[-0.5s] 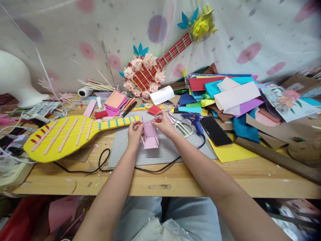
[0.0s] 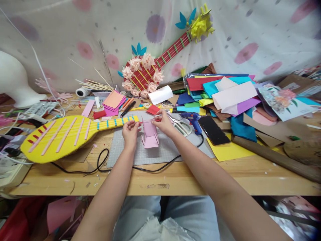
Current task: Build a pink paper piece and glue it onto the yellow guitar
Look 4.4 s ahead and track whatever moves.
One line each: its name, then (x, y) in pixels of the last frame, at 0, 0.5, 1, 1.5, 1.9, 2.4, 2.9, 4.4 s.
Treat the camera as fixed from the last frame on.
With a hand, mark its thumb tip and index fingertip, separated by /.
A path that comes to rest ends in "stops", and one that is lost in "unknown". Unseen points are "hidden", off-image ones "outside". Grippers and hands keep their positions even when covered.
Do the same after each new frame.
pink paper chair-shaped piece: (150, 135) (150, 135) (149, 135) (148, 136) (146, 136) (148, 135) (153, 135) (144, 126)
left hand: (139, 122)/(134, 122) (140, 123)/(134, 123) (139, 123)/(134, 123) (142, 125)/(133, 121) (144, 127)/(133, 119) (142, 124)/(134, 118) (144, 121)/(140, 118) (129, 113)/(125, 112)
right hand: (152, 122)/(157, 115) (152, 123)/(157, 115) (152, 123)/(156, 116) (150, 124)/(154, 116) (149, 124)/(152, 116) (150, 123)/(154, 115) (155, 124)/(158, 116) (168, 125)/(164, 122)

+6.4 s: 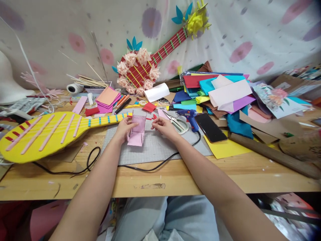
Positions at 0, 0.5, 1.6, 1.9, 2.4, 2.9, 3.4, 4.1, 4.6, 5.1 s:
pink paper chair-shaped piece: (137, 131) (136, 131) (143, 124) (149, 118) (146, 114) (144, 117) (147, 117) stops
left hand: (140, 124)/(136, 118) (140, 124)/(135, 118) (122, 110)/(117, 108) (153, 122)/(148, 117) (149, 119)/(147, 122) (147, 121)/(147, 123) stops

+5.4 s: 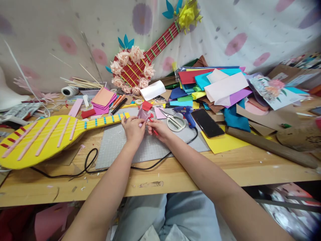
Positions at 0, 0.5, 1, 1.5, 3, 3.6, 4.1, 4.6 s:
pink paper chair-shaped piece: (143, 116) (143, 116) (143, 116) (143, 116) (138, 115) (142, 116) (141, 126) (142, 128)
left hand: (145, 121)/(146, 122) (146, 121)/(148, 122) (146, 121)/(148, 123) (146, 121)/(149, 123) (143, 120)/(144, 121) (146, 121)/(148, 122) (133, 116)/(130, 114) (142, 120)/(139, 118)
right hand: (147, 123)/(149, 124) (148, 124)/(150, 123) (148, 123)/(151, 123) (147, 123)/(150, 123) (147, 125)/(152, 127) (146, 119)/(150, 121) (150, 118)/(154, 122) (152, 117)/(153, 118)

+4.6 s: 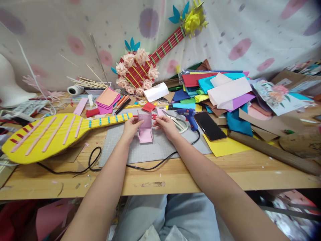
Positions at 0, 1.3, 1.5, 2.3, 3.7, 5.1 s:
blue hot glue gun: (189, 115) (189, 115) (189, 115) (189, 115) (189, 115) (153, 110)
left hand: (146, 120)/(142, 118) (149, 121)/(147, 119) (149, 120)/(147, 119) (149, 120)/(146, 121) (145, 121)/(142, 122) (142, 127)/(136, 123)
right hand: (155, 118)/(156, 119) (150, 122)/(153, 119) (149, 121)/(154, 118) (150, 120)/(159, 115) (184, 123)/(195, 127) (150, 118)/(152, 116)

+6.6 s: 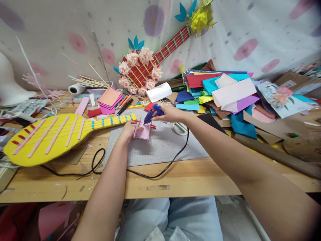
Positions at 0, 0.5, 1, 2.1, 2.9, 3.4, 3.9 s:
pink paper chair-shaped piece: (142, 131) (142, 132) (142, 131) (145, 127) (148, 129) stops
blue hot glue gun: (155, 111) (152, 111) (153, 111) (192, 116) stops
left hand: (145, 129)/(137, 122) (146, 130)/(137, 123) (144, 129)/(137, 123) (147, 124)/(136, 120) stops
right hand: (152, 120)/(154, 118) (149, 120)/(152, 117) (150, 121)/(150, 116) (187, 117)/(190, 119) (149, 122)/(160, 110) (151, 122)/(163, 107) (151, 120)/(162, 107)

